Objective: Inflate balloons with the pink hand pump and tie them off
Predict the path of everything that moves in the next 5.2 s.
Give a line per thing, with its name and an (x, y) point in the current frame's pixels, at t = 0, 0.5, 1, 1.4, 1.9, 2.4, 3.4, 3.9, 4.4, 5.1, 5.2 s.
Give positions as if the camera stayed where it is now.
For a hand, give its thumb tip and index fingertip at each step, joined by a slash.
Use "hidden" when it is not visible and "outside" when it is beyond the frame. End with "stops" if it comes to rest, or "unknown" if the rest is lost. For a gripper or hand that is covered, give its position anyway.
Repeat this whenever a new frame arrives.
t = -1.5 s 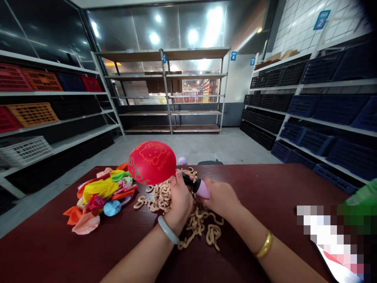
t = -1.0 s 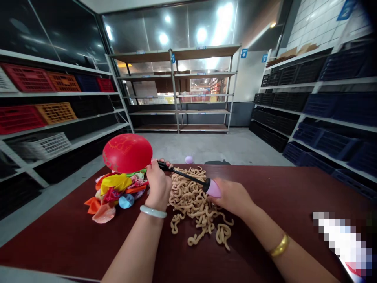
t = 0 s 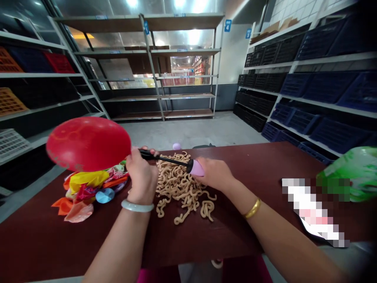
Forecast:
red Hello Kitty balloon: (88, 145) (127, 146) (87, 144) (93, 146) (120, 146) (76, 139) (64, 147) (120, 141) (48, 155) (115, 151) (112, 144)
left hand: (138, 145)/(138, 149) (167, 151)/(167, 156) (137, 144)/(140, 149) (146, 145)/(146, 150) (170, 151)/(169, 154) (136, 144)/(136, 149) (129, 143)/(130, 148) (172, 153)/(171, 158) (124, 144)/(127, 150) (171, 154)/(171, 157) (164, 151)/(165, 155)

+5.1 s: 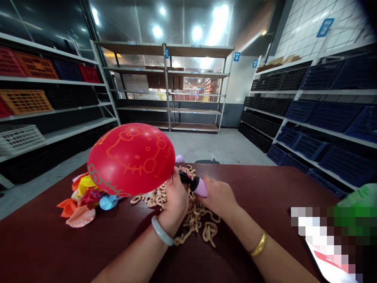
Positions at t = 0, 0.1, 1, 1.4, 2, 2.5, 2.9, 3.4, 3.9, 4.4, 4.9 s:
red Hello Kitty balloon: (131, 159) (130, 152) (131, 153) (91, 145) (132, 152) (95, 145) (82, 157) (121, 157) (74, 159) (130, 151) (80, 149)
left hand: (180, 167)/(180, 171) (174, 164)/(174, 168) (180, 168)/(180, 171) (154, 156)/(152, 160) (176, 166)/(176, 171) (154, 157)/(152, 160) (155, 158)/(153, 163) (184, 168)/(181, 171) (145, 155)/(144, 160) (180, 169)/(179, 173) (142, 155)/(142, 158)

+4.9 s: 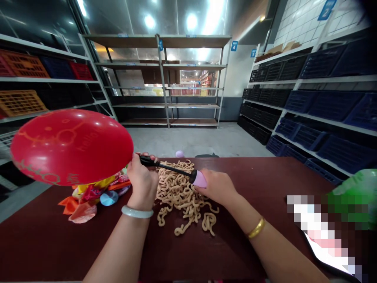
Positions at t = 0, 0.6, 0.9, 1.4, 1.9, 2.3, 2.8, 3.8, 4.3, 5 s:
red Hello Kitty balloon: (72, 147) (135, 140) (118, 156) (110, 143) (147, 146) (172, 138) (157, 135) (68, 122) (89, 136) (145, 124)
pink hand pump with black nozzle: (200, 179) (200, 180) (198, 183) (209, 174) (221, 173) (230, 185) stops
short beige string: hidden hidden hidden hidden hidden hidden hidden hidden (170, 152) (169, 161)
left hand: (137, 151)/(138, 155) (178, 162)/(177, 166) (176, 162)/(177, 165) (160, 156)/(162, 157) (171, 155)/(175, 151) (194, 165)/(198, 161) (185, 162)/(191, 157) (128, 150)/(130, 152) (137, 149)/(141, 153) (168, 156)/(169, 158)
right hand: (196, 186)/(203, 178) (195, 188)/(197, 167) (195, 189)/(190, 171) (207, 179)/(205, 165) (215, 176)/(218, 163) (190, 171)/(192, 174) (185, 164)/(188, 167) (161, 164)/(168, 165) (168, 141)/(171, 145) (171, 159)/(173, 161)

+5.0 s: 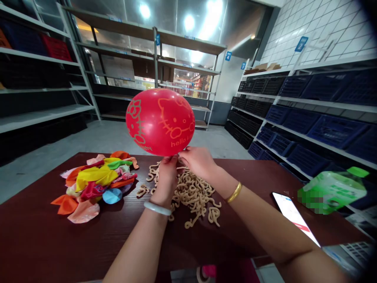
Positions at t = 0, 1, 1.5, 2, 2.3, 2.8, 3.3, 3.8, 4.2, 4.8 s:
red Hello Kitty balloon: (160, 122) (162, 133) (182, 127) (171, 124) (181, 134) (197, 134) (194, 131) (192, 129) (196, 133) (191, 131)
short beige string: (180, 160) (149, 159) (176, 157) (184, 155) (181, 157) (189, 163) (195, 164) stops
left hand: (180, 154)/(180, 156) (178, 157)/(173, 158) (185, 160)/(180, 157) (182, 160)/(178, 157) (180, 152)/(179, 159) (192, 158)/(193, 160) (193, 163)/(196, 163) (195, 161)/(198, 163) stops
right hand: (183, 158)/(183, 159) (162, 147)/(157, 149) (175, 157)/(172, 165) (184, 153)/(185, 156) (186, 158)/(186, 160) (196, 163)/(192, 164) (199, 162)/(198, 164) (200, 161)/(198, 162) (201, 161)/(198, 162) (201, 161)/(202, 165)

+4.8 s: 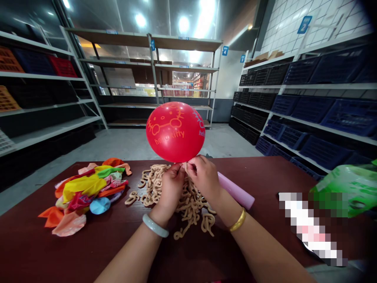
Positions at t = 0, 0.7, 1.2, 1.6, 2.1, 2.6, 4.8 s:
red Hello Kitty balloon: (176, 132) (176, 131) (174, 136) (169, 133) (172, 127) (171, 131) (167, 143)
left hand: (185, 166)/(189, 166) (185, 165)/(188, 169) (185, 167)/(189, 166) (185, 167)/(189, 169) (183, 164)/(187, 169) (187, 165)/(188, 174) (172, 161)/(179, 161)
right hand: (189, 165)/(190, 168) (189, 164)/(184, 166) (188, 164)/(188, 164) (189, 164)/(188, 165) (188, 161)/(188, 163) (191, 159)/(190, 162) (167, 144)/(170, 144)

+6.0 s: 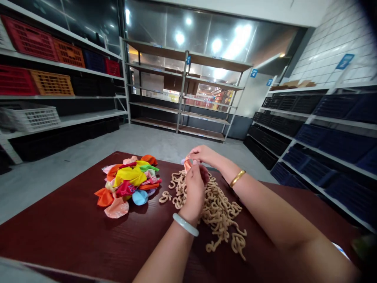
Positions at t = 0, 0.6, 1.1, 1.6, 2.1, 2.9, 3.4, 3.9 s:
pink hand pump with black nozzle: hidden hidden (247, 191) (235, 194) (235, 194) stops
peach uninflated balloon: (187, 164) (201, 171) (180, 167) (186, 167) (189, 168) (190, 168) (192, 176) (193, 173)
left hand: (196, 162)/(205, 170) (213, 169)/(213, 168) (195, 163)/(197, 160) (204, 164)/(206, 162) (212, 166)/(210, 167) (216, 168)/(213, 168) (217, 173)/(214, 172) (221, 171)/(219, 169)
right hand: (189, 157)/(190, 161) (228, 183)/(228, 173) (251, 201)/(252, 193) (236, 200)/(239, 189) (237, 202)/(238, 190) (233, 206)/(234, 193) (234, 205)/(234, 193) (233, 204)/(233, 187)

